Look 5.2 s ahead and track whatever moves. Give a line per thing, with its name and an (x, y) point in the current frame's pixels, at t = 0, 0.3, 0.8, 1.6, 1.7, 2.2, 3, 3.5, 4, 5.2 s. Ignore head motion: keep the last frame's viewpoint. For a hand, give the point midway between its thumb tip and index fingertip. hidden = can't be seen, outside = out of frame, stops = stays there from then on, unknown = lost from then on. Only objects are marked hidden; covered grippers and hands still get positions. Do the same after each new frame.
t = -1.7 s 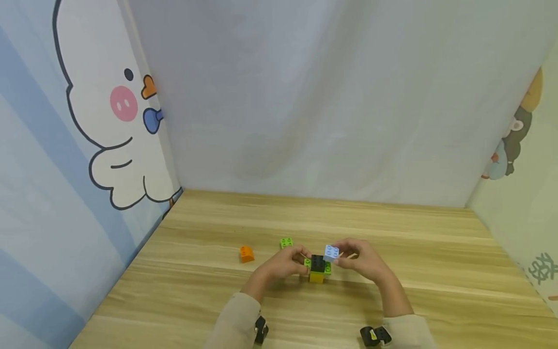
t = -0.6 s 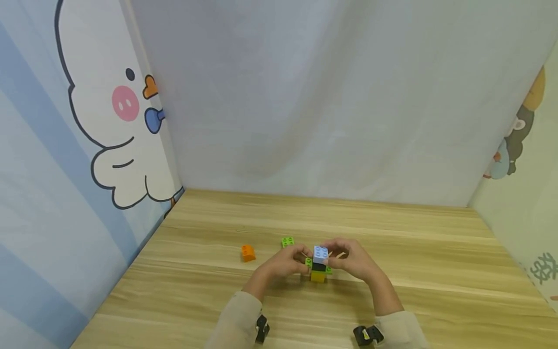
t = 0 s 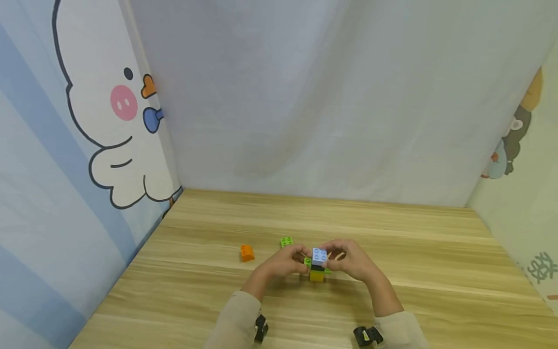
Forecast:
left hand: (305, 260) (305, 260) (305, 260) (304, 260) (305, 260) (305, 260) (303, 257) (298, 249) (289, 242) (283, 240)
right hand: (315, 252) (315, 254) (314, 252) (317, 258) (318, 259) (317, 263) stops

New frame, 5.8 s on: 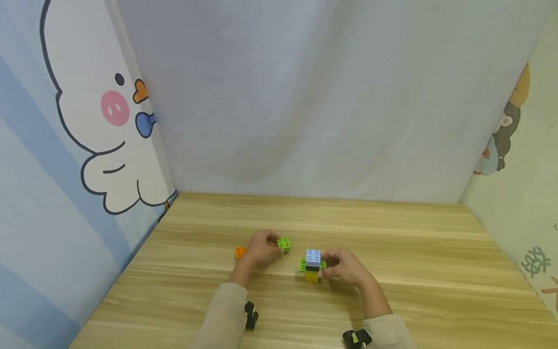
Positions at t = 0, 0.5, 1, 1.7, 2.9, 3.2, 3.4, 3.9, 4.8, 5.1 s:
lime green toy brick: (283, 244) (287, 246) (290, 245) (299, 245) (308, 241) (311, 244) (313, 248) stops
left hand: (278, 241) (282, 242) (284, 244) (293, 242) (301, 238) (305, 241) (307, 243) stops

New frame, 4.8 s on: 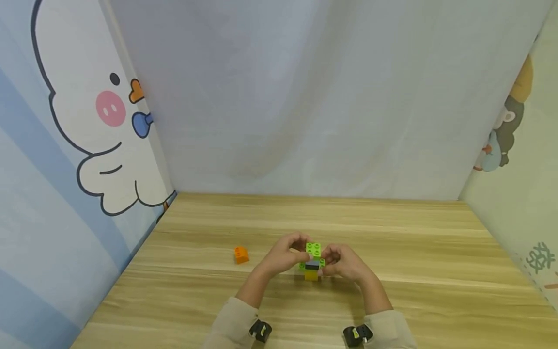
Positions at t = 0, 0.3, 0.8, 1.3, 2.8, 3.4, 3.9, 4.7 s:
left hand: (307, 246) (307, 246) (306, 246) (305, 246) (262, 249) (246, 246) (242, 246) (240, 249)

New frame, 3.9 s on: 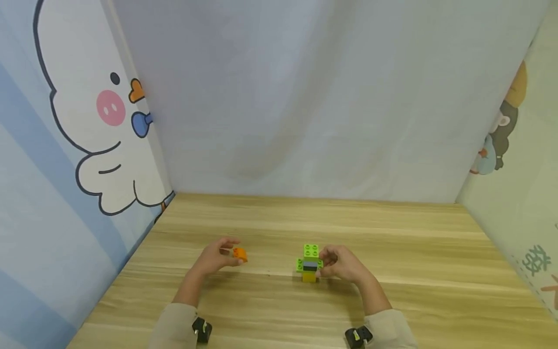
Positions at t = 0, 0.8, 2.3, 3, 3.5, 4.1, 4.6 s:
orange sloped toy brick: (240, 254) (240, 255) (256, 245) (268, 241) (280, 240) (294, 238) (302, 240)
left hand: (240, 248) (238, 251) (253, 241) (266, 236) (277, 235) (291, 232) (298, 233)

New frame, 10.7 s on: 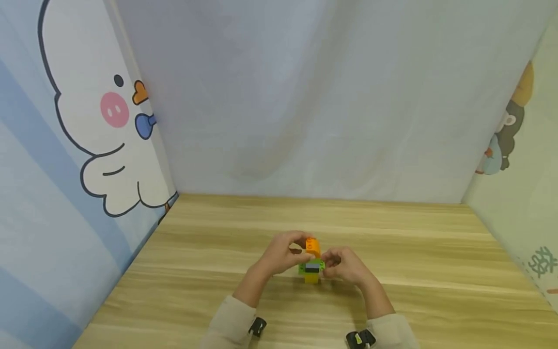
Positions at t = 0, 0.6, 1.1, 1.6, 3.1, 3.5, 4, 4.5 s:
light blue toy brick: (312, 266) (311, 262) (313, 255) (316, 250) stops
lime green toy brick: (314, 261) (314, 256) (316, 248) (316, 242) (317, 236) (317, 238) stops
orange sloped toy brick: (313, 247) (312, 241) (314, 235) (315, 229) (317, 226) (317, 230) stops
yellow, green and black brick stack: (312, 274) (310, 272) (312, 268) (314, 265) (318, 261) stops
left hand: (309, 243) (306, 236) (306, 232) (307, 230) (308, 231) (308, 233) stops
right hand: (315, 263) (314, 261) (315, 256) (318, 245) (318, 243) (318, 243) (318, 246) (322, 248)

